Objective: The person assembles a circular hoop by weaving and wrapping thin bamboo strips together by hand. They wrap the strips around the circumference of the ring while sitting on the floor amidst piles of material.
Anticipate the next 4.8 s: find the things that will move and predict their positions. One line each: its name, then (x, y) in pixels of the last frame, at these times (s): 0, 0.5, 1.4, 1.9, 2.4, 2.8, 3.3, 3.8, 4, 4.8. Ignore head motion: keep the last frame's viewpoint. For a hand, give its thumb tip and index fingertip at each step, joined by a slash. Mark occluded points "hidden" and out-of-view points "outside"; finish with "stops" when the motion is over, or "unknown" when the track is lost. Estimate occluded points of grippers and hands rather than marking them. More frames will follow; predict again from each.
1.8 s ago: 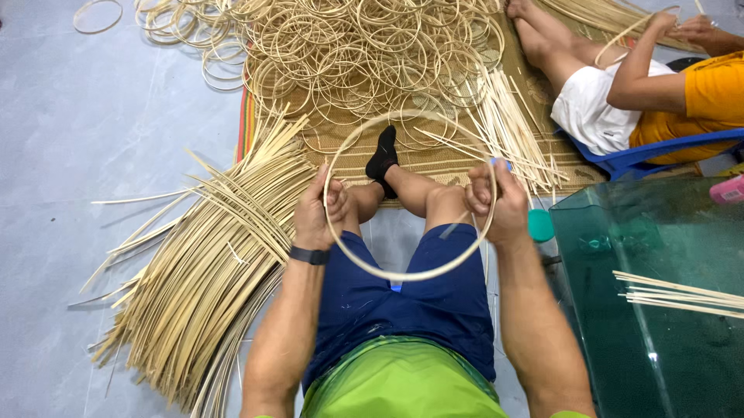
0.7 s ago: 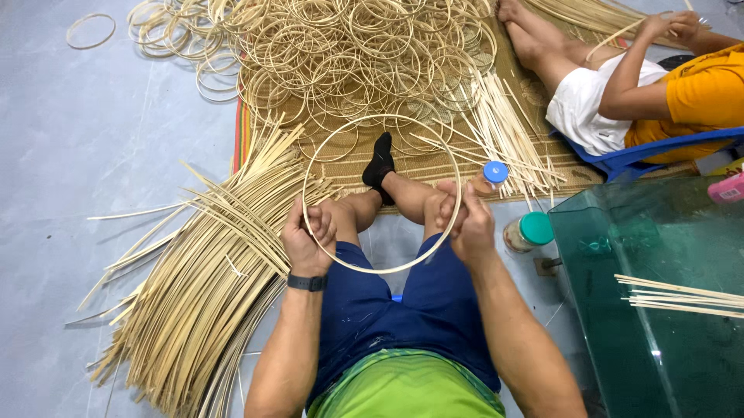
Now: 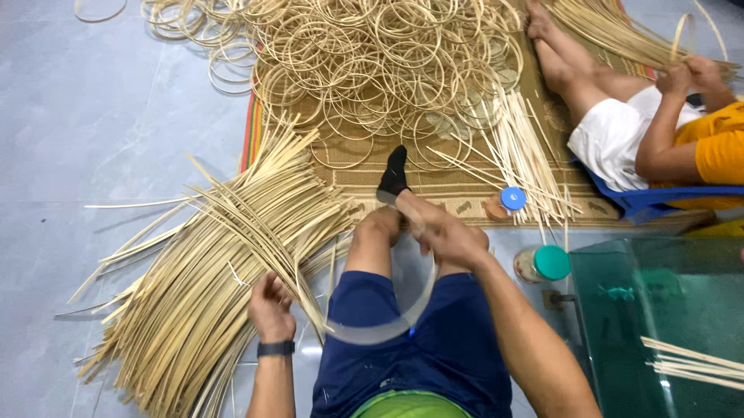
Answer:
flat bamboo hoop strip: hidden hidden hidden (265, 285) (245, 306) (372, 302) (480, 308) (395, 302) (394, 294) (404, 294)
thin pale binding strip: hidden hidden hidden (458, 291) (460, 292) (630, 287) (698, 304) (457, 313) (459, 311) (469, 303)
left hand: (259, 275)/(272, 273) (421, 295)/(419, 292) (292, 289)/(290, 287) (287, 292)/(286, 295) (253, 302)/(249, 300) (315, 319)/(312, 315) (199, 283)/(195, 278) (382, 239)/(390, 239) (409, 246)/(397, 259) (413, 285)/(410, 293)
right hand: (413, 232)/(408, 203) (308, 352)/(304, 366) (402, 277)/(408, 289) (459, 297)/(469, 294) (456, 281)/(464, 286) (630, 252)/(616, 231) (685, 271)/(729, 275) (449, 280)/(419, 274) (434, 274)/(405, 271) (439, 295)/(444, 281)

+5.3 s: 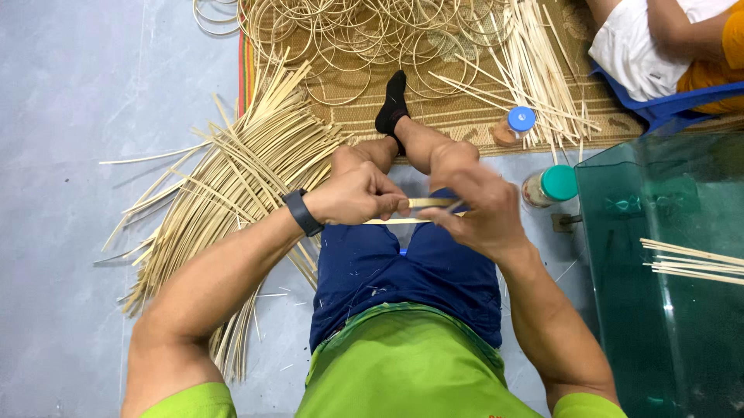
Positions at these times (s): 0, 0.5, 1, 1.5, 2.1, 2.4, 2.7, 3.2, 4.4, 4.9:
flat bamboo hoop strip: (398, 212) (430, 132) (458, 181) (396, 168) (465, 192) (468, 209) (398, 177) (488, 232) (415, 161) (467, 187)
thin pale binding strip: (456, 207) (423, 182) (419, 179) (361, 124) (412, 110) (446, 100) (399, 150) (447, 247) hidden (399, 188)
left hand: (399, 204)/(404, 212) (396, 178)/(409, 178) (417, 208)/(424, 213) (408, 197)/(413, 191) (416, 211)/(423, 219) (421, 228)/(431, 228) (411, 209)/(411, 210) (448, 267)/(453, 271) (414, 210)/(424, 200) (400, 197)/(394, 185)
right hand: (423, 210)/(437, 186) (433, 188)/(434, 188) (415, 171)/(420, 172) (408, 184)/(411, 172) (462, 185)/(463, 204) (434, 139)/(427, 161) (414, 200)/(418, 193) (426, 207)/(420, 215) (419, 213)/(420, 195) (400, 189)/(391, 182)

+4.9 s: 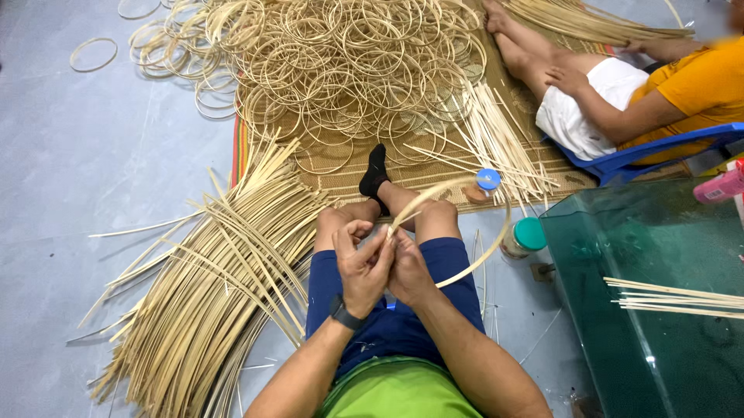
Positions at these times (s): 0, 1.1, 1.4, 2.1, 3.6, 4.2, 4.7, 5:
flat bamboo hoop strip: (448, 232) (427, 331) (424, 340) (356, 271) (445, 238) (446, 238) (449, 241) (454, 253)
thin pale binding strip: (388, 235) (399, 247) hidden hidden (427, 219) (430, 226) (432, 237) (427, 222)
left hand: (390, 241)/(384, 231) (396, 249)/(398, 249) (402, 260)/(406, 254) (403, 238)/(410, 239) (418, 227)/(419, 219) (421, 227)/(427, 219) (423, 238)/(424, 224) (426, 226)/(423, 225)
right hand: (389, 237)/(381, 231) (411, 260)/(401, 250) (409, 235)/(411, 234) (407, 249)/(405, 244) (435, 225)/(428, 238) (432, 225)/(431, 242) (433, 247)/(443, 260) (437, 202)/(443, 207)

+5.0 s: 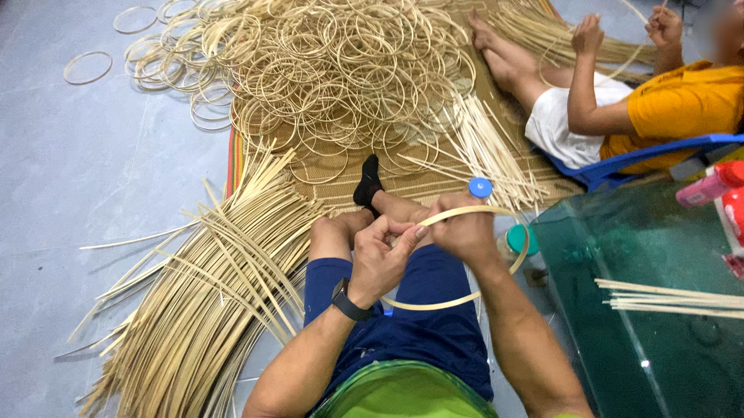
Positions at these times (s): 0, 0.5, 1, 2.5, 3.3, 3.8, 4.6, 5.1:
flat bamboo hoop strip: (448, 257) (435, 304) (428, 308) (399, 255) (397, 207) (393, 234) hidden hidden
thin pale binding strip: (421, 228) (402, 247) (373, 251) hidden hidden hidden hidden hidden
left hand: (420, 231)/(417, 230) (397, 234)/(406, 250) (382, 212)/(389, 265) (354, 192)/(359, 212) (310, 191)/(328, 201) (318, 201)/(334, 215) (270, 279)/(273, 286) (280, 298)/(276, 310)
right hand: (430, 207)/(436, 212) (399, 254)/(416, 232) (385, 255)/(409, 249) (433, 188)/(430, 210) (480, 172)/(456, 188) (450, 173)/(435, 194) (411, 154)/(401, 152) (403, 219)/(405, 217)

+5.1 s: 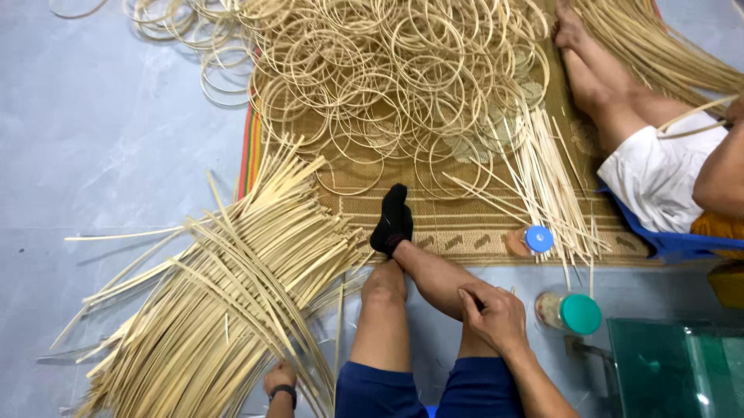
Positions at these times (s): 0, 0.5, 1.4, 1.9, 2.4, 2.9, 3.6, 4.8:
flat bamboo hoop strip: (270, 343) (303, 348) (347, 398) (547, 405) outside outside outside (430, 357)
left hand: (292, 339)/(285, 348) (298, 359)/(289, 350) (337, 400)/(332, 392) outside/(228, 417) (220, 378)/(226, 378) (440, 401)/(430, 408) (444, 408)/(437, 415) (349, 373)/(367, 375)
right hand: (462, 293)/(464, 289) (460, 279)/(457, 258) (586, 336)/(595, 311) outside (595, 366)/(614, 344) outside outside (711, 413)/(714, 412)

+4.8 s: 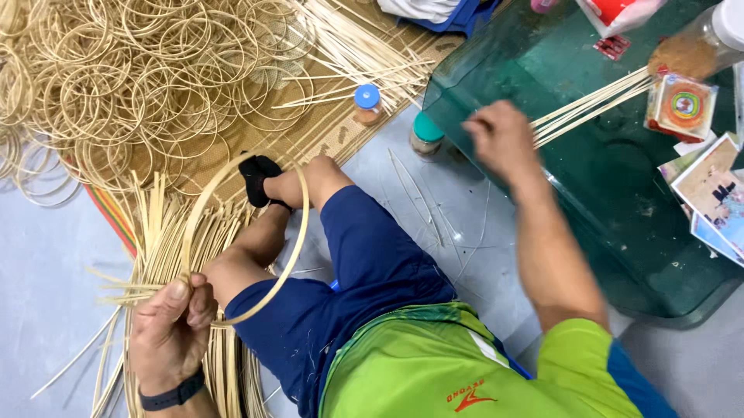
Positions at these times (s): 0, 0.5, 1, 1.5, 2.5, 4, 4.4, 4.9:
flat bamboo hoop strip: (245, 239) (256, 249) (268, 190) (284, 196) (277, 227) (238, 232) (213, 206) (254, 240)
thin pale binding strip: (587, 107) (576, 106) (393, 223) (365, 223) (177, 197) (203, 267) (228, 368) (225, 284)
left hand: (174, 289)/(199, 282) (195, 294)/(218, 285) (261, 253)/(275, 242) (277, 248)/(288, 244) (259, 248)/(276, 250) (260, 273)/(268, 266) (246, 260)/(251, 249) (277, 271)/(283, 263)
right hand: (469, 124)/(472, 123) (498, 160)/(495, 152) (279, 239)/(278, 233) (294, 247)/(291, 242) (301, 271)/(306, 274) (264, 251)/(257, 252) (292, 301)/(277, 302) (270, 262)/(266, 253)

